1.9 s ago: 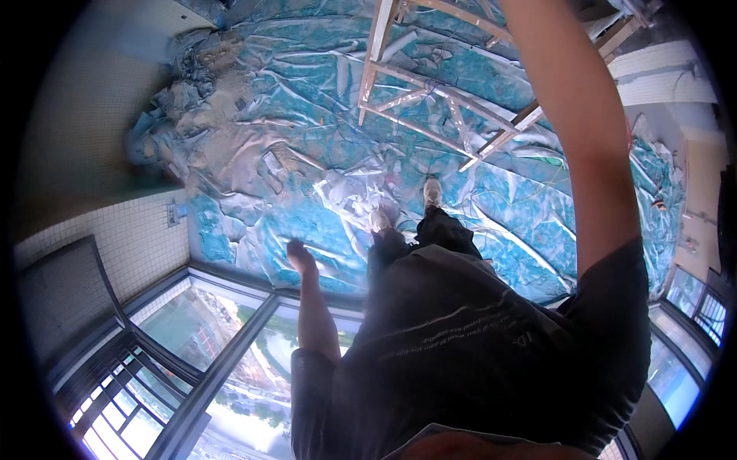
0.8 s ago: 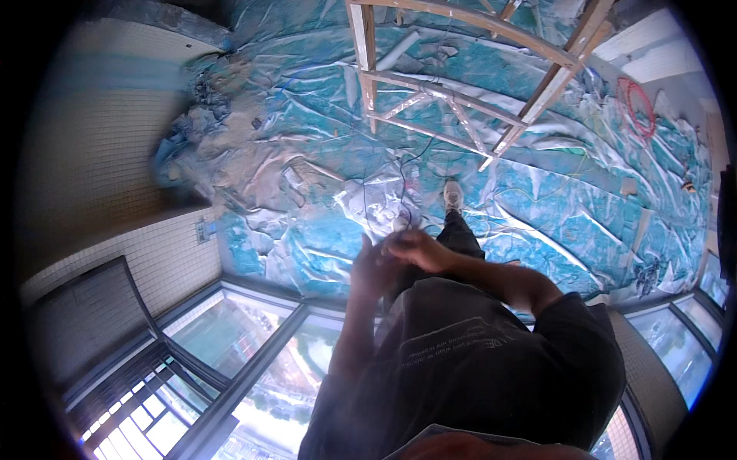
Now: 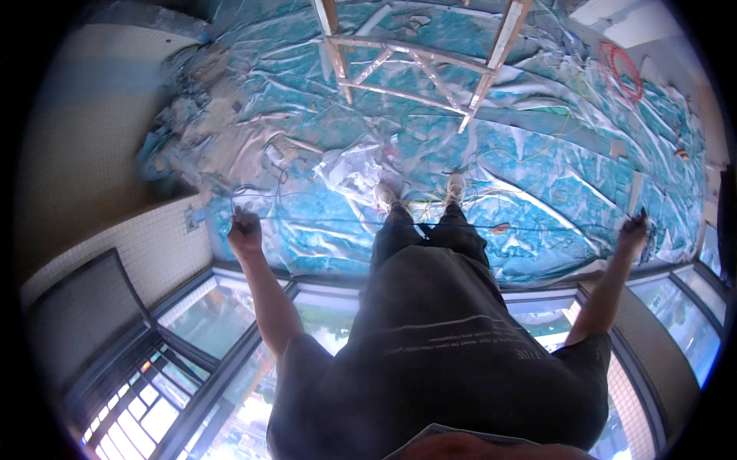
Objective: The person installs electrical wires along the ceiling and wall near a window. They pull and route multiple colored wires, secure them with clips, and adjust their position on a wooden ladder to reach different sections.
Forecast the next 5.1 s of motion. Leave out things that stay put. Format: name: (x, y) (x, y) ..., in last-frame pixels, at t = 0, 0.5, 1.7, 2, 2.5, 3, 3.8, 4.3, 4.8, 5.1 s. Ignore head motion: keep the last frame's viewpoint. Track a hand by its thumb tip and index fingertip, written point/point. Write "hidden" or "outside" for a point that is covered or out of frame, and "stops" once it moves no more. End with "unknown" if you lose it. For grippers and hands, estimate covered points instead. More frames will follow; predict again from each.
loose blue electrical wire: (346, 221) (303, 232) (318, 163) (260, 171) (515, 67) (509, 100) (515, 100) (521, 67) (464, 6) (481, 34)
left hand: (232, 214)/(236, 206) (216, 226)/(231, 211) (140, 345)/(138, 341) (128, 327)/(126, 326) (364, 120)/(382, 47) (338, 85)/(336, 82) (145, 98)/(154, 73) (126, 121)/(125, 101) (96, 190)/(94, 174) (102, 228)/(104, 212)
right hand: (644, 215)/(641, 207) (581, 194)/(583, 194) (528, 54)/(522, 53) (582, 62)/(577, 57) (546, 102)/(525, 80) (567, 132)/(565, 125) (651, 174)/(643, 165) (659, 152)/(653, 140) (665, 82)/(660, 80) (672, 70)/(666, 65)

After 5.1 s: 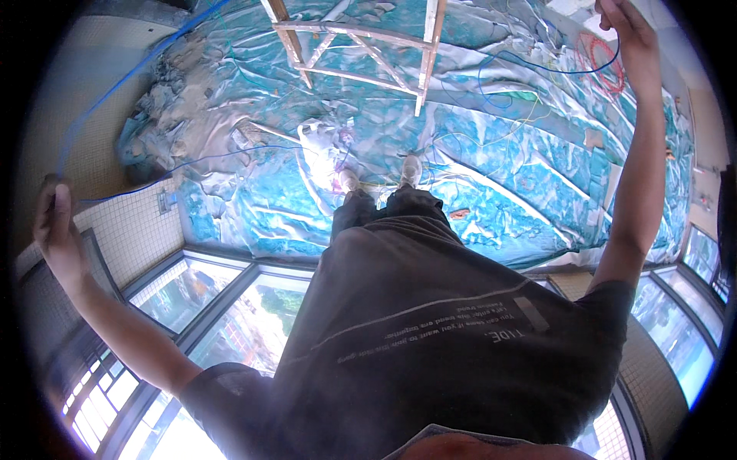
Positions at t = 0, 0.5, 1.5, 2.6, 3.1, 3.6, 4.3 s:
loose blue electrical wire: (196, 22) (320, 64) (540, 48) (213, 180) (248, 251) (117, 172) (106, 149)
left hand: (63, 191)/(66, 181) (121, 208)/(123, 209) (289, 227)/(290, 218) (92, 217)/(90, 192) (100, 164)/(98, 129) (61, 192)/(56, 176) unknown
right hand: (604, 2)/outside (613, 3)/outside outside (630, 150)/(625, 145) unknown

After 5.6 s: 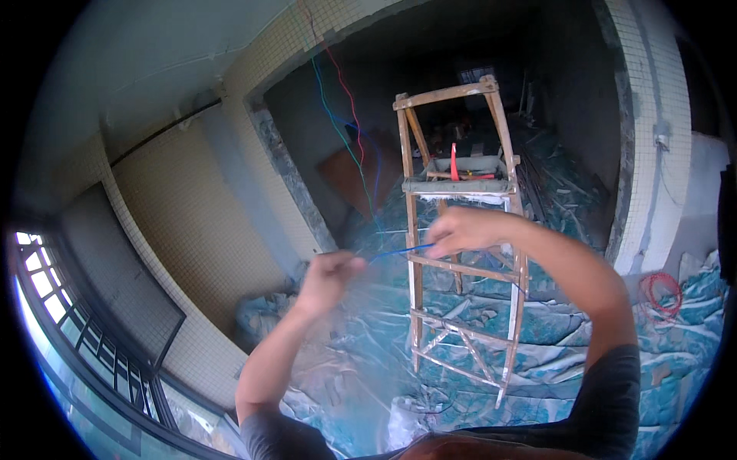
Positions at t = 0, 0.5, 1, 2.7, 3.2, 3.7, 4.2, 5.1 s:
loose blue electrical wire: (397, 252) (454, 272) (422, 319) (353, 330) (379, 233) (399, 158) (385, 97) (422, 121)
left hand: (362, 262)/(365, 265) (217, 280)/(215, 280) (207, 291)/(203, 293) (353, 348)/(356, 340) (335, 302)/(338, 306) (373, 179)/(376, 178) (372, 97)/(375, 101) (411, 123)/(411, 123)
right hand: (443, 253)/(445, 251) (616, 253)/(616, 251) (662, 269)/(664, 264) (367, 327)/(371, 327) (455, 147)/(456, 141) (463, 88)/(479, 94) (470, 98)/(484, 99) (465, 107)/(485, 112)

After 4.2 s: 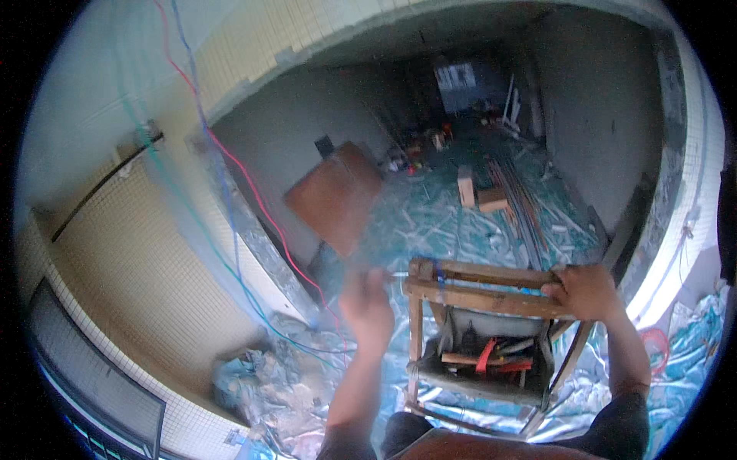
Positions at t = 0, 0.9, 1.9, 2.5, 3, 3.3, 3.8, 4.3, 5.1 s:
loose blue electrical wire: (397, 275) (443, 266) hidden (390, 141) outside hidden hidden hidden hidden
left hand: (373, 275)/(377, 281) (425, 269)/(424, 264) (455, 305)/(447, 297) (362, 156)/(365, 153) outside unknown
right hand: (547, 295)/(563, 289) (537, 315)/(554, 303) (550, 330)/(551, 304) (395, 153)/(398, 176) outside unknown

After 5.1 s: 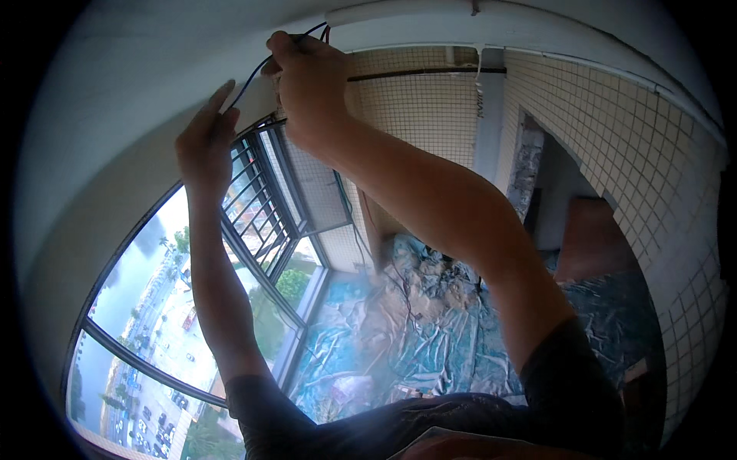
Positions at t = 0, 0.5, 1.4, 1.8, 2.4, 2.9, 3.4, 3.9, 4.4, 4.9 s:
loose blue electrical wire: (244, 89) (264, 56) (304, 200) (312, 186) (319, 176) (323, 177) (318, 82) (287, 29) (303, 28) (206, 242)
left hand: (234, 113)/(233, 95) (258, 75)/(264, 56) (293, 41)/(301, 30) (304, 57)/(301, 44) (316, 57)/(306, 40) (311, 52)/(308, 32) (306, 44)/(300, 29) (282, 43)/(278, 28) (296, 47)/(299, 32) (207, 250)/(207, 245)
right hand: (273, 43)/(265, 56) (295, 71)/(290, 90) (501, 215)/(498, 216) (521, 255)/(517, 259) (549, 278)/(546, 287) (548, 299)/(545, 311) (540, 318)/(536, 326) (529, 317)/(525, 324) (520, 319)/(516, 326) (486, 319)/(483, 319)

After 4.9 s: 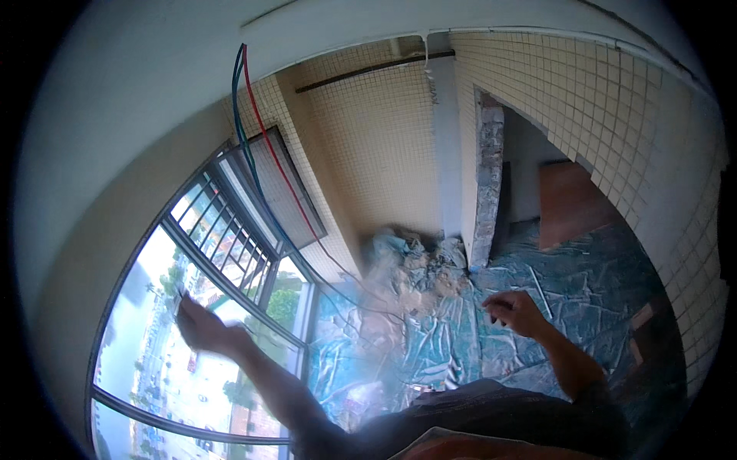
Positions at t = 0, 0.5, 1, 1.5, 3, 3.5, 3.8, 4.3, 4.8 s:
loose blue electrical wire: (181, 296) (362, 333) (613, 219) (671, 119) hidden (632, 165) (622, 148) (621, 142) (662, 68)
left hand: (184, 304)/(182, 298) (430, 356)/(423, 347) (612, 203)/(607, 201) (669, 88)/(667, 86) (670, 71)/(672, 75) (652, 79)/(648, 76) (649, 72)/(644, 71) (645, 72)/(640, 71) (658, 67)/(654, 67)
right hand: (487, 311)/(483, 311) (396, 342)/(380, 333) (624, 238)/(615, 229) (672, 134)/(671, 123) (673, 104)/(678, 96) (675, 98)/(686, 94) (645, 74)/(661, 64) (640, 71)/(657, 54) (654, 102)/(652, 98)

